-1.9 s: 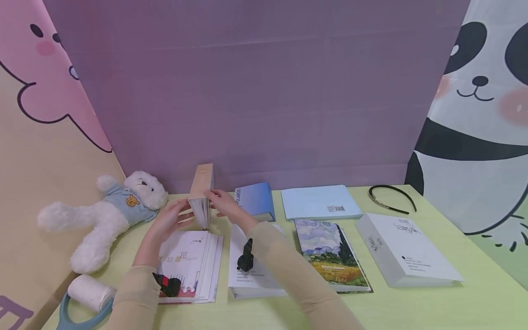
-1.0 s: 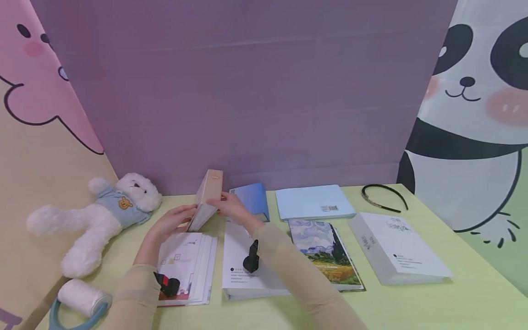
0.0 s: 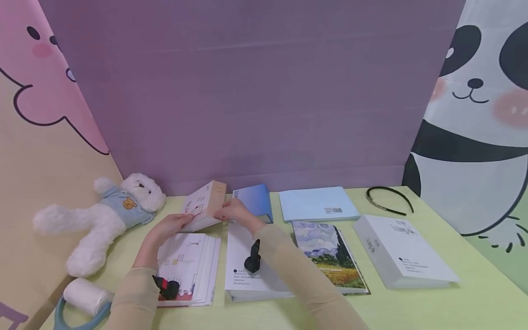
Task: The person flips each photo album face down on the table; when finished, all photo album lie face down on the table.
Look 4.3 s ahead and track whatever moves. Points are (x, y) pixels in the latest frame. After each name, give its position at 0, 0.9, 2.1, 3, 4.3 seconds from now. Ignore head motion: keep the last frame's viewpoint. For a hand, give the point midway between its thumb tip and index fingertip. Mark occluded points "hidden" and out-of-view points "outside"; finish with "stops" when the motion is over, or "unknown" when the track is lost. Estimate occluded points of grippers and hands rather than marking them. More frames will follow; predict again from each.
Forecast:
left hand: (207, 214) (205, 218) (200, 209) (237, 205) (350, 234)
right hand: (230, 212) (228, 221) (230, 207) (282, 213) (370, 225)

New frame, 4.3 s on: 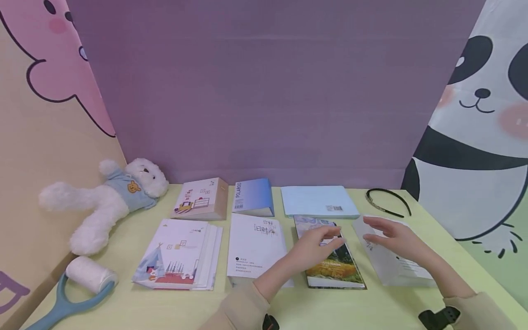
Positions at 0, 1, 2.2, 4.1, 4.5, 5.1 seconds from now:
white photo album with black lettering: (399, 252) (393, 248) (392, 244) (398, 234) (405, 236) (410, 240)
left hand: (350, 231) (384, 250) (382, 251) (398, 239) (410, 252) (407, 258)
right hand: (370, 224) (395, 257) (398, 247) unknown

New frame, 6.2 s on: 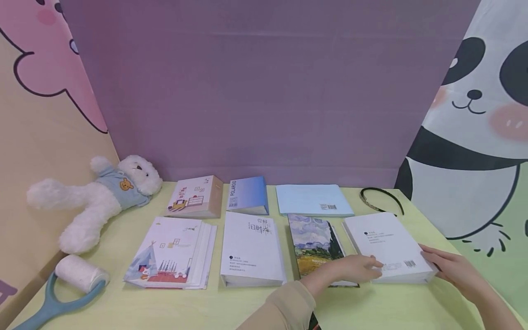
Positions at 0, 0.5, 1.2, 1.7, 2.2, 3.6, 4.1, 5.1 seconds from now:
green landscape painting photo album: (321, 248) (321, 248) (321, 248) (321, 248) (321, 248) (320, 246) (309, 235) (305, 232)
left hand: (390, 265) (389, 263) (380, 256) (345, 230) (309, 222) (305, 237) (303, 217) (298, 215)
right hand: (425, 245) (424, 244) (421, 233) (382, 226) (347, 227) (330, 240) (324, 230) (318, 218)

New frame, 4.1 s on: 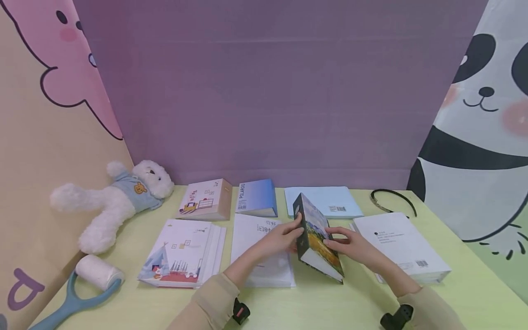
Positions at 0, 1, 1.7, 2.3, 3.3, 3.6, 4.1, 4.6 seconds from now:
green landscape painting photo album: (318, 237) (313, 234) (317, 235) (334, 235) (332, 245) stops
left hand: (311, 219) (305, 216) (312, 220) (328, 232) (325, 249) stops
right hand: (333, 232) (326, 220) (334, 221) (352, 217) (359, 236) (357, 241) stops

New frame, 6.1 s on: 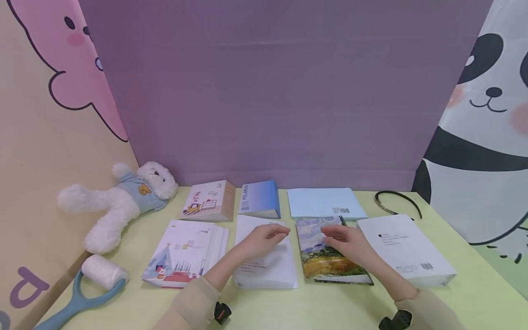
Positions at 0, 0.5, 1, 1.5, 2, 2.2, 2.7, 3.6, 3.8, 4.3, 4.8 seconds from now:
white photo album with black lettering: (266, 251) (266, 251) (266, 251) (263, 251) (262, 250) (261, 250) (259, 247) (253, 244) (250, 241) (246, 238) (244, 235)
left hand: (297, 230) (272, 225) (254, 227) (253, 242) (252, 244) (251, 244) (248, 238) (239, 231) (237, 230) (235, 224) (242, 218)
right hand: (330, 232) (301, 235) (285, 242) (284, 249) (283, 248) (282, 248) (278, 246) (263, 240) (262, 236) (260, 229) (264, 220)

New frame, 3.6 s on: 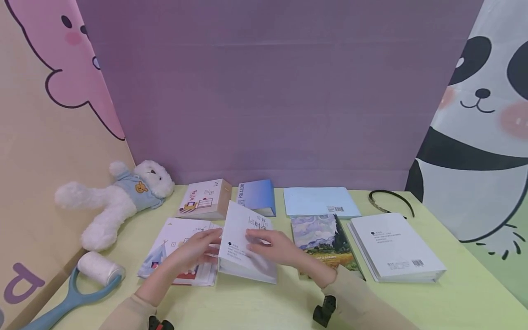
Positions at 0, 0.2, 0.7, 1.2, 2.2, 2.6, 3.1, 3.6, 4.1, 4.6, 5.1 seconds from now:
white photo album with black lettering: (248, 241) (245, 239) (241, 235) (239, 232) (259, 236) (257, 246) stops
left hand: (234, 228) (233, 228) (231, 221) (237, 216) (254, 234) (255, 240) (254, 242) (255, 241) (255, 240) (249, 233) (233, 227)
right hand: (258, 237) (256, 233) (255, 226) (258, 217) (276, 217) (284, 232) (287, 237) (288, 239) (288, 237) (287, 228) (267, 226)

